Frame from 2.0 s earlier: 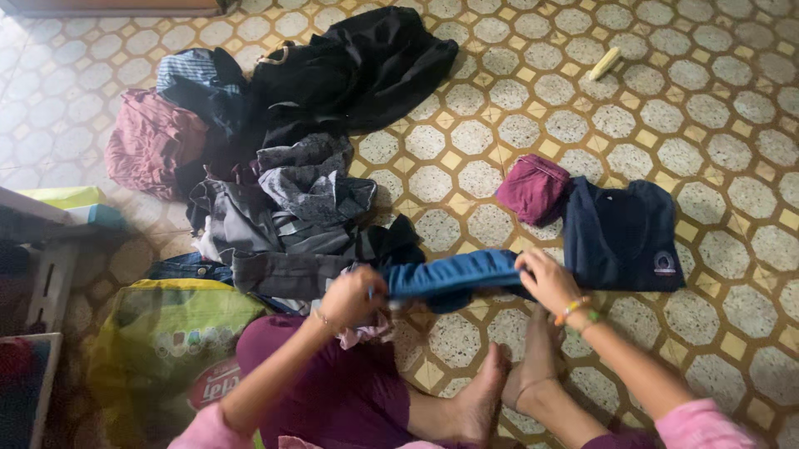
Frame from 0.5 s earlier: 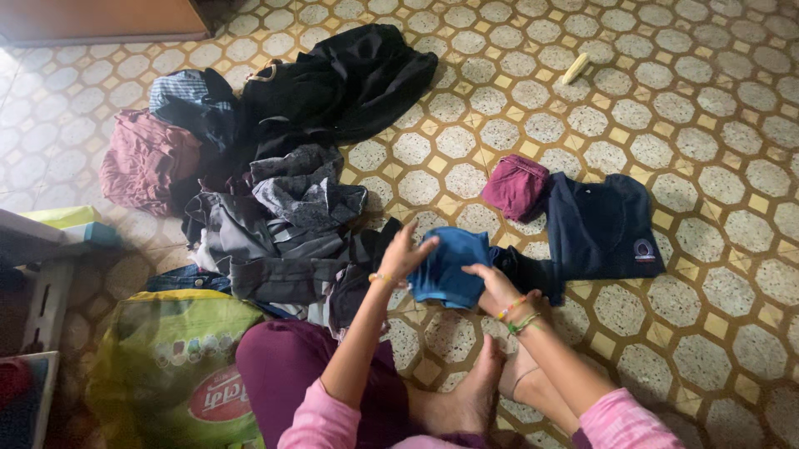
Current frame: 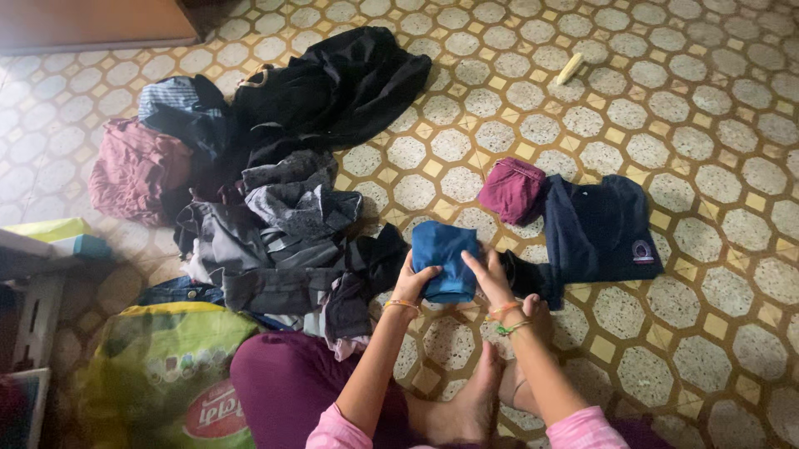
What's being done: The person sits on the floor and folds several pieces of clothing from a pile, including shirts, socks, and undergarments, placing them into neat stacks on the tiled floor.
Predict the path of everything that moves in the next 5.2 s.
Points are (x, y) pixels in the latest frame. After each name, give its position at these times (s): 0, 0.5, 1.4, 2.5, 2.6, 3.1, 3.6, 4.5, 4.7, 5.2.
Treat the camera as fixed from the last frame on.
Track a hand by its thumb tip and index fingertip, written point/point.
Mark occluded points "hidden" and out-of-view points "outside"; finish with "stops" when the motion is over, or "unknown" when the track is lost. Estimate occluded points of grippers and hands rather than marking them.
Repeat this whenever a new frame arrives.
blue underwear: (444, 259) (510, 180) (517, 177) (509, 185) stops
grey garment: (240, 249) (240, 249) (240, 249) (240, 249) (232, 256) (282, 267) (301, 289) stops
purple patterned garment: hidden hidden hidden (193, 216) (193, 216) (193, 216) (192, 216) (241, 137) (337, 136) (321, 207)
left hand: (440, 270)/(429, 248) (439, 263)/(435, 250) (425, 293)/(424, 281) (270, 244)/(246, 222) (271, 258)/(244, 246) (342, 285)/(334, 278) (209, 219)/(211, 225) (190, 48)/(180, 57) (343, 83)/(317, 101) (275, 227)/(266, 230)
right hand: (468, 257)/(467, 248) (516, 195)/(518, 185) (469, 196)/(486, 169) (404, 271)/(404, 255) (410, 271)/(410, 256) (397, 283)/(398, 272) (400, 273)/(401, 260) (471, 238)/(472, 229) (504, 245)/(507, 236) (491, 286)/(505, 256)

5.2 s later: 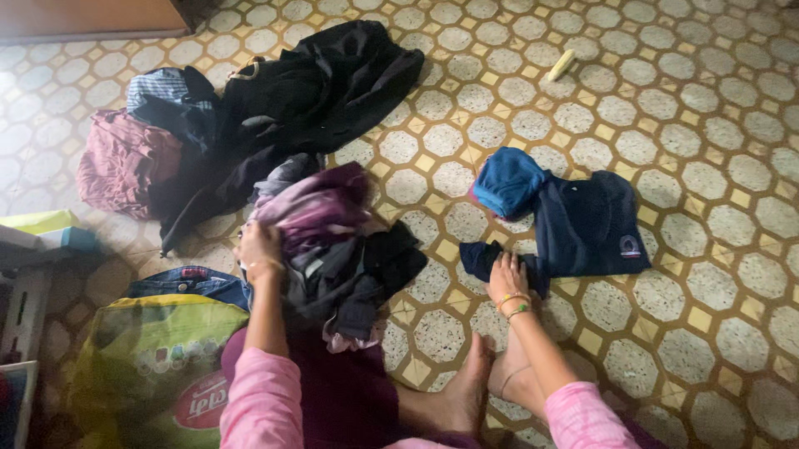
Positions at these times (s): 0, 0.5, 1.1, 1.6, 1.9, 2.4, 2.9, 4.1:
black sock: (398, 249) (398, 249) (414, 231) (429, 250) (458, 248) (511, 242) (511, 259) (513, 274)
black sock: hidden hidden hidden hidden hidden hidden (393, 271) (431, 243)
purple patterned garment: (318, 206) (287, 210) stops
left hand: (272, 225)/(262, 229) (289, 226)/(275, 221) (395, 227)/(398, 233) (423, 245)/(426, 220) (451, 237)/(450, 222) (485, 248)/(480, 237) (479, 235)/(463, 225) (427, 241)/(418, 236)
right hand: (487, 284)/(501, 255) (503, 258)/(502, 237) (451, 237)/(453, 216) (466, 227)/(452, 218) (456, 238)/(454, 210) (530, 215)/(524, 206) (534, 260)/(553, 259) (446, 256)/(450, 242)

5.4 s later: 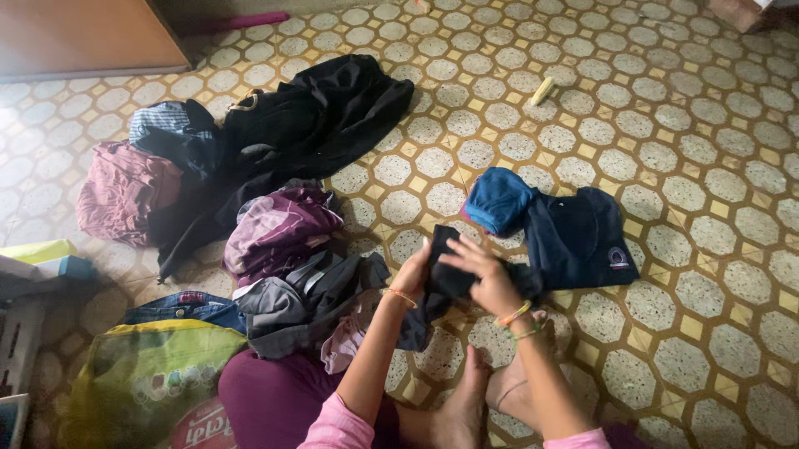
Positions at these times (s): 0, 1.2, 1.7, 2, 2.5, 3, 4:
blue underwear: (499, 200) (499, 200) (499, 200) (499, 200) (499, 200) (499, 200) (486, 189)
black sock: (524, 279) hidden (510, 274) (573, 269) (669, 299) stops
black sock: (452, 264) (496, 268) (504, 272) (570, 268) (672, 298) stops
left hand: (426, 242)/(447, 248) (472, 252)/(461, 237) (476, 266)/(482, 250) (530, 243)/(528, 249) (495, 259)/(499, 262) (446, 254)/(436, 247) (426, 263)/(414, 239)
right hand: (473, 281)/(447, 251) (518, 268)/(537, 277) (523, 269)/(529, 273) (620, 265)/(597, 265) (679, 311)/(694, 350) (599, 253)/(613, 239) (491, 192)/(493, 177)

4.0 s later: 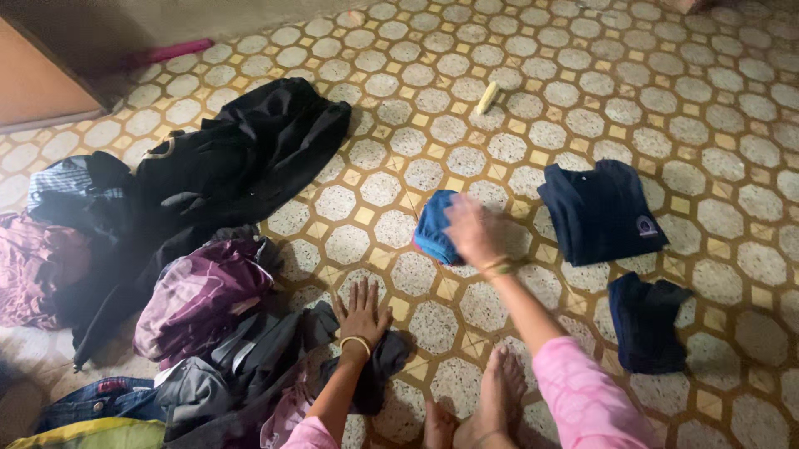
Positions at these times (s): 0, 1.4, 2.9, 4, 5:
blue underwear: (441, 226) (515, 185) stops
dark grey underwear: (375, 368) (381, 369) (393, 304) (424, 342) (428, 355)
left hand: (388, 309)/(372, 283) (380, 388)/(367, 358) (345, 271)/(345, 264) (367, 378)/(366, 361) (433, 343)/(419, 326)
right hand: (447, 227)/(449, 210) (407, 333)/(416, 327) (470, 258)/(474, 250) (499, 342)/(489, 332) (456, 319)/(471, 295)

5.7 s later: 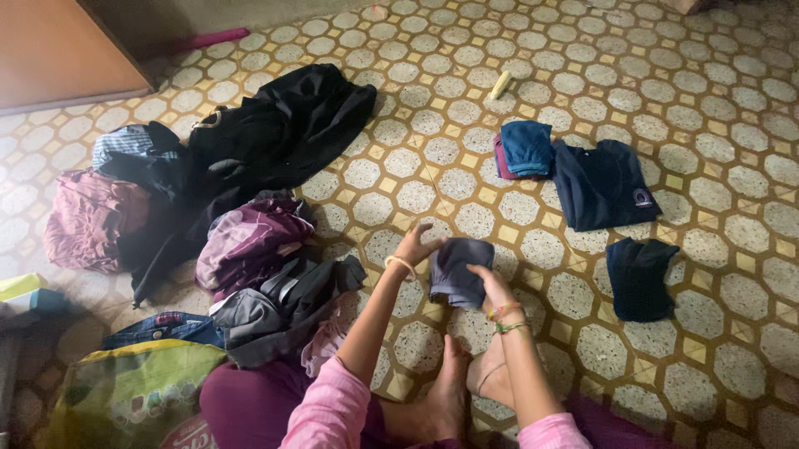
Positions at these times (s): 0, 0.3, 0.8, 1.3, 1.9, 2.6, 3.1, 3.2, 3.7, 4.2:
dark grey underwear: (461, 271) (460, 261) (463, 258) (443, 254) (462, 253) (528, 138) (524, 145) stops
light pink underwear: (326, 342) (326, 342) (326, 342) (326, 342) (326, 342) (326, 342) (326, 342) (326, 342) (316, 366) (448, 272)
left hand: (446, 246)/(432, 226) (441, 252)/(436, 248) (441, 245)/(454, 254) (441, 255)/(438, 246) (424, 246)/(409, 235) (421, 262)/(400, 238) (420, 272)/(400, 246) (410, 270)/(397, 259) (306, 354)/(300, 347) (413, 282)/(409, 261)
right hand: (472, 265)/(464, 269) (468, 262)/(464, 260) (471, 256)/(468, 256) (444, 276)/(453, 240) (474, 247)/(478, 238) (527, 166)/(525, 147) (442, 254)/(438, 245) (436, 261)/(431, 252) (449, 264)/(449, 233) (476, 259)/(469, 241)

